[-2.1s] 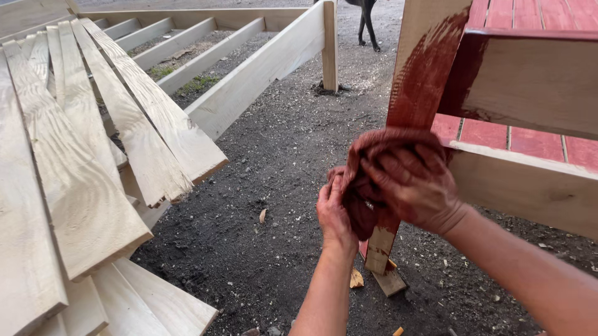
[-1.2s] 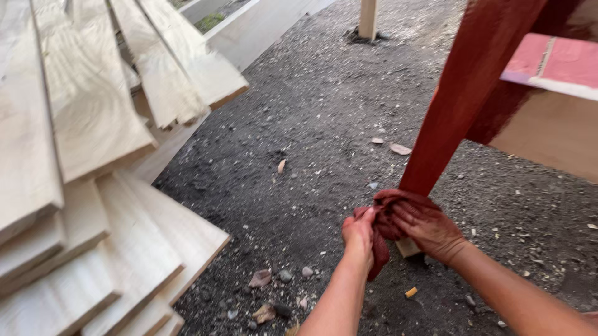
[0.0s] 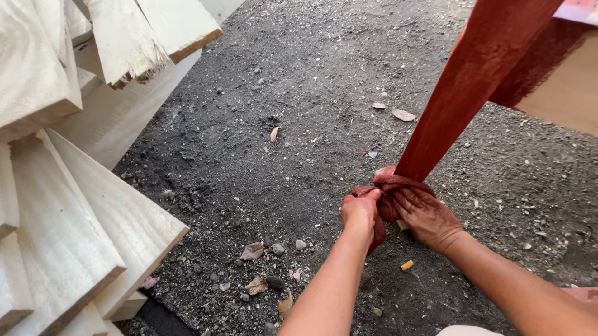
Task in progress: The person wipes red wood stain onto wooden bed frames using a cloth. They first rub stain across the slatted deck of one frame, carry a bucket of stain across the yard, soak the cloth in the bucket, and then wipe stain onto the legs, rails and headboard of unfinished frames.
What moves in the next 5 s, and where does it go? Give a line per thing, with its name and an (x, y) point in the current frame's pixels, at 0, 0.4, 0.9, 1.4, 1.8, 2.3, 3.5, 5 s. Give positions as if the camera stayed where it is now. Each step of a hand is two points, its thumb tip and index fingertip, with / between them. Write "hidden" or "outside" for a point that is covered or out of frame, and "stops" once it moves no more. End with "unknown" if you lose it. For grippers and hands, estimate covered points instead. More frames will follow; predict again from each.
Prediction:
red-stained cloth: (385, 201) (382, 214) (401, 191) (439, 90) (400, 160) (381, 207) (376, 218) (386, 207)
left hand: (377, 192)/(366, 200) (380, 205)/(370, 211) (400, 170)/(389, 173) (419, 84)/(398, 83) (390, 151)/(395, 144) (382, 209)/(372, 208) (377, 211)/(369, 214) (386, 206)/(380, 202)
right hand: (393, 209)/(375, 180) (385, 214)/(365, 189) (422, 198)/(399, 172) (476, 106)/(462, 73) (421, 164)/(403, 133) (389, 211)/(371, 182) (379, 211)/(356, 181) (392, 208)/(364, 179)

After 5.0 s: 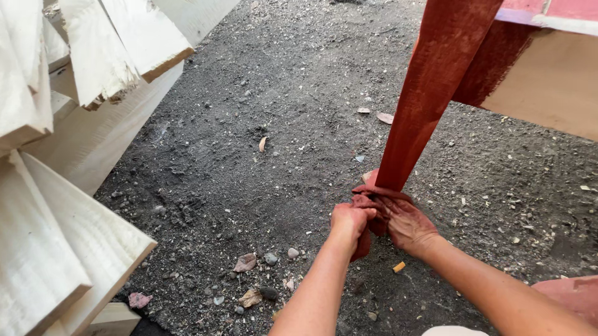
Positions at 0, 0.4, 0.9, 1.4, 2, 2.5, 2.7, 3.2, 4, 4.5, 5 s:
red-stained cloth: (374, 213) (376, 225) (379, 228) (364, 224) (384, 181) (378, 200) (374, 218) (372, 220) (380, 226) (411, 222) (406, 203)
left hand: (375, 211)/(369, 207) (375, 221)/(367, 221) (378, 218)/(374, 219) (366, 211)/(362, 212) (392, 159)/(395, 153) (379, 183)/(380, 181) (375, 203)/(373, 202) (370, 208)/(369, 208) (376, 218)/(373, 217) (413, 205)/(410, 199) (407, 204)/(411, 181)
right hand: (378, 214)/(349, 186) (371, 224)/(341, 197) (375, 226)/(350, 204) (361, 214)/(346, 189) (388, 188)/(382, 147) (380, 200)/(362, 169) (381, 217)/(354, 185) (370, 212)/(348, 188) (377, 225)/(354, 198) (411, 199)/(404, 176) (412, 165)/(388, 162)

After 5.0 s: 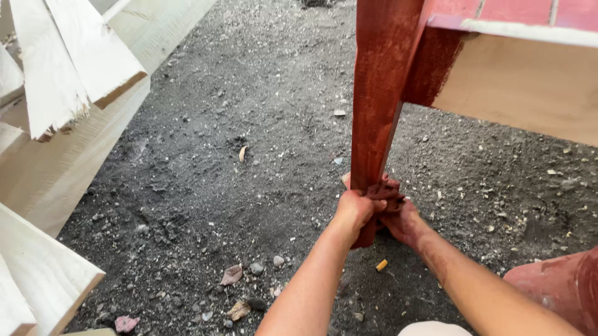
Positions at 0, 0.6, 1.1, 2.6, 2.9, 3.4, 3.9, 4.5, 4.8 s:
red-stained cloth: (381, 203) (364, 226) (367, 184) (396, 32) outside hidden outside outside outside
left hand: (384, 203)/(387, 180) (368, 211)/(371, 206) (358, 158)/(360, 152) (443, 41)/outside unknown
right hand: (381, 167)/(358, 166) (356, 193)/(340, 189) (385, 165)/(374, 158) outside unknown

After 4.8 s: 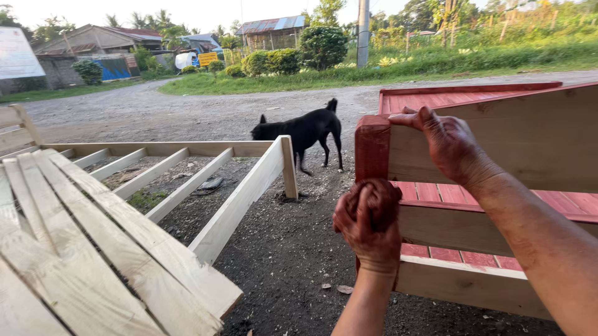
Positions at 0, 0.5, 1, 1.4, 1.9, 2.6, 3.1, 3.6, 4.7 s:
red-stained cloth: (376, 201) (376, 173) (369, 267) (371, 120) (366, 200) outside outside outside (383, 145)
left hand: (395, 201)/(368, 183) (394, 180)/(373, 161) (391, 266)/(364, 249) (402, 131)/(363, 110) (388, 200)/(351, 190) (367, 328)/(344, 328) outside outside (413, 141)/(358, 138)
right hand: (421, 108)/(393, 119) (417, 120)/(394, 121) (412, 120)/(392, 128) (413, 118)/(396, 117) (433, 178)/(401, 185) (415, 266)/(396, 273) (423, 299)/(407, 309) (441, 279)/(419, 287) (454, 190)/(417, 182)

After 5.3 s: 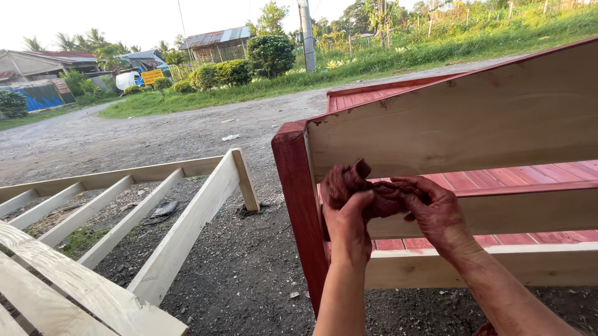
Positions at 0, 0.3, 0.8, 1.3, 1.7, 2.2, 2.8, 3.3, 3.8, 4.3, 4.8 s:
red-stained cloth: (363, 191) (375, 201) (351, 211) (382, 231) (345, 214) (342, 229) (334, 252) (328, 218) (341, 279) (344, 258) (341, 262)
left hand: (371, 194)/(347, 163) (379, 217)/(348, 196) (359, 246)/(327, 204) (392, 261)/(379, 232) (364, 243)/(348, 222) (356, 236)/(332, 210) (353, 266)/(331, 250) (342, 228)/(323, 211) (357, 269)/(342, 254) (356, 261)/(347, 240) (354, 261)/(346, 246)
right hand: (403, 192)/(397, 180) (397, 173)/(394, 156) (354, 161)/(351, 145) (360, 142)/(370, 139) (322, 120)/(329, 118) (312, 145)/(309, 115) (326, 202)/(330, 176) (310, 148)/(308, 115) (327, 208)/(331, 186) (326, 190)/(326, 187) (328, 193)/(327, 189)

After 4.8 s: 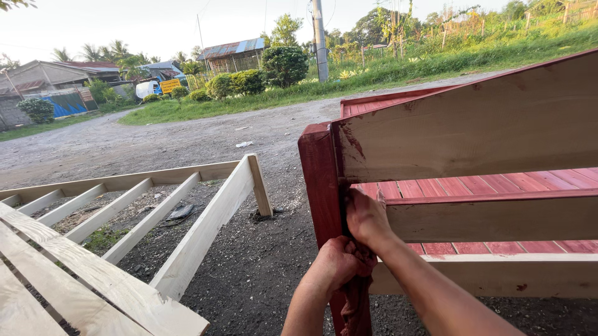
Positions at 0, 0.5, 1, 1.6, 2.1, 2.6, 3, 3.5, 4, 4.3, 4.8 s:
red-stained cloth: (360, 266) (368, 258) (365, 242) (363, 206) (359, 224) (365, 246) (358, 255) (356, 266) (365, 260) (367, 263) (391, 252)
left hand: (373, 265)/(365, 250) (379, 243)/(365, 222) (371, 234)/(356, 225) (374, 210)/(354, 186) (368, 236)/(348, 207) (368, 263)/(357, 239) (363, 275)/(357, 258) (378, 299)/(367, 292) (390, 297)/(371, 285) (375, 281)/(367, 260) (395, 276)/(378, 247)
right hand: (347, 197)/(346, 194) (344, 161)/(346, 167) (342, 172)/(343, 154) (331, 124)/(339, 116) (343, 143)/(342, 136) (350, 191)/(351, 185) (352, 207)/(353, 202) (356, 245)/(355, 241) (369, 235)/(370, 231) (349, 199)/(352, 199) (397, 215)/(399, 212)

